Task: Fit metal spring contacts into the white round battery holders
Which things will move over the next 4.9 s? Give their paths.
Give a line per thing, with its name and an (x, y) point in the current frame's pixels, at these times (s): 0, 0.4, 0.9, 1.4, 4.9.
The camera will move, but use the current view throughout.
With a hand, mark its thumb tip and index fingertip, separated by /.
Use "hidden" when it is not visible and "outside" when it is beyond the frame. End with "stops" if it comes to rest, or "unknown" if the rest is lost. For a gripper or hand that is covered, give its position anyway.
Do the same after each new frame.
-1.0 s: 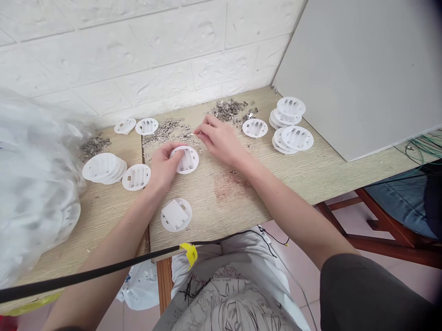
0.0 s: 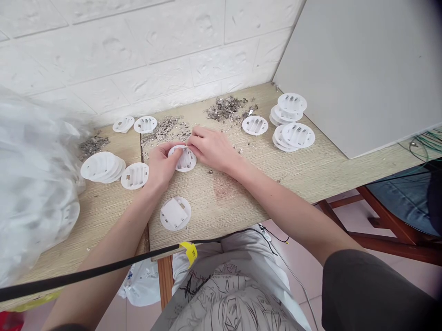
white round battery holder: (182, 158) (184, 158) (184, 159) (185, 152) (180, 145)
left hand: (184, 148)/(188, 145) (185, 149)/(189, 146) (188, 148)/(189, 145) (181, 142)/(174, 129) (179, 138)/(183, 132)
right hand: (189, 144)/(191, 149) (190, 144)/(193, 150) (188, 146)/(189, 150) (188, 139)/(187, 143) (193, 118)/(194, 128)

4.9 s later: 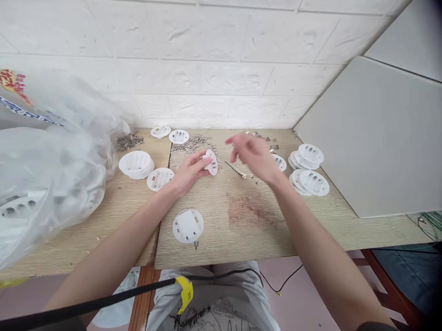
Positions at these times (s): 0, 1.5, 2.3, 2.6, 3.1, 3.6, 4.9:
thin wooden-handled pick tool: (233, 168) (220, 164) (219, 166) stops
right hand: (230, 144)/(225, 152) (221, 166)/(216, 165) (222, 165)/(217, 168) (222, 165)/(216, 167) (221, 168)/(217, 170) stops

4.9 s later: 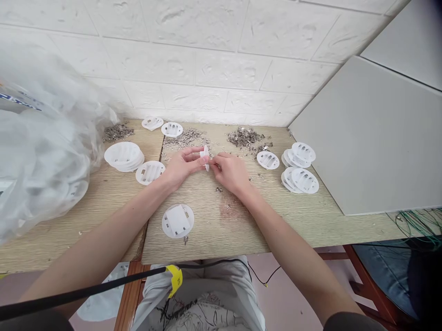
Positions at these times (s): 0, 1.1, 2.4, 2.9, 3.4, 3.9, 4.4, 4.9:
white round battery holder: (206, 157) (205, 157) (200, 151) (198, 148) (195, 160) (199, 163) (205, 178) (205, 178)
left hand: (211, 157)/(207, 149) (210, 157)/(207, 149) (203, 146)/(200, 146) (198, 146)/(195, 141) (206, 154)/(202, 150) (207, 154)/(201, 153) (204, 166)/(204, 167) (204, 168)/(201, 170)
right hand: (213, 164)/(211, 168) (215, 164)/(212, 168) (197, 175)/(203, 176) (213, 156)/(217, 162) (204, 160)/(204, 154) (204, 158)/(206, 156) (210, 167)/(207, 168) (210, 168)/(207, 171)

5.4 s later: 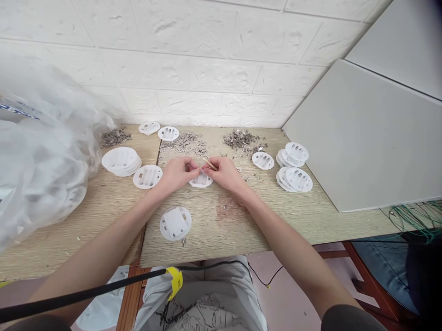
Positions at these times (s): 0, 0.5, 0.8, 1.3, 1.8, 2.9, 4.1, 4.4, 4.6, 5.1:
left hand: (201, 170)/(197, 173) (200, 172)/(195, 173) (199, 173)/(196, 172) (198, 168)/(196, 170) (190, 162)/(197, 163) (205, 161)/(201, 155) (203, 163)/(197, 156) (200, 162)/(200, 158) (205, 158)/(206, 159) (211, 163)/(210, 161)
right hand: (205, 169)/(206, 174) (206, 169)/(212, 173) (206, 171)/(210, 174) (204, 170)/(204, 173) (203, 170)/(202, 170) (198, 164)/(198, 162) (202, 165)/(200, 168) (205, 165)/(202, 167) (204, 162)/(203, 165) (205, 158)/(205, 163)

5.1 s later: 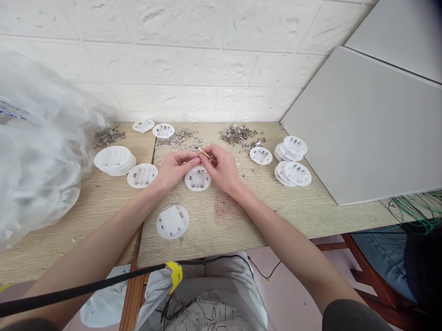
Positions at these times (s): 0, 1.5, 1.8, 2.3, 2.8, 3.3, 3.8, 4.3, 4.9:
white round battery holder: (198, 178) (198, 178) (198, 178) (198, 178) (198, 178) (199, 178) (197, 176) (193, 165) (192, 165)
left hand: (206, 160)/(206, 158) (202, 158)/(201, 157) (202, 158)/(200, 157) (203, 160)/(201, 159) (204, 160)/(202, 160) (201, 169)/(198, 163) (200, 165)/(198, 169) (201, 157)/(198, 153) (200, 158)/(196, 157)

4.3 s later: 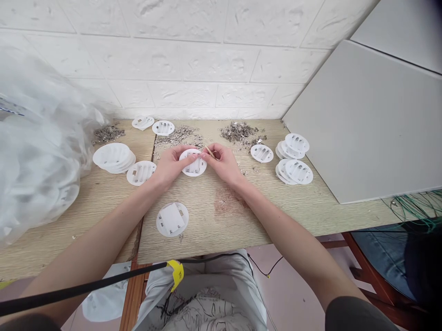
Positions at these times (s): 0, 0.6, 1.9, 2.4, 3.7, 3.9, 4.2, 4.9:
left hand: (201, 155)/(198, 150) (200, 156)/(197, 154) (203, 159)/(203, 156) stops

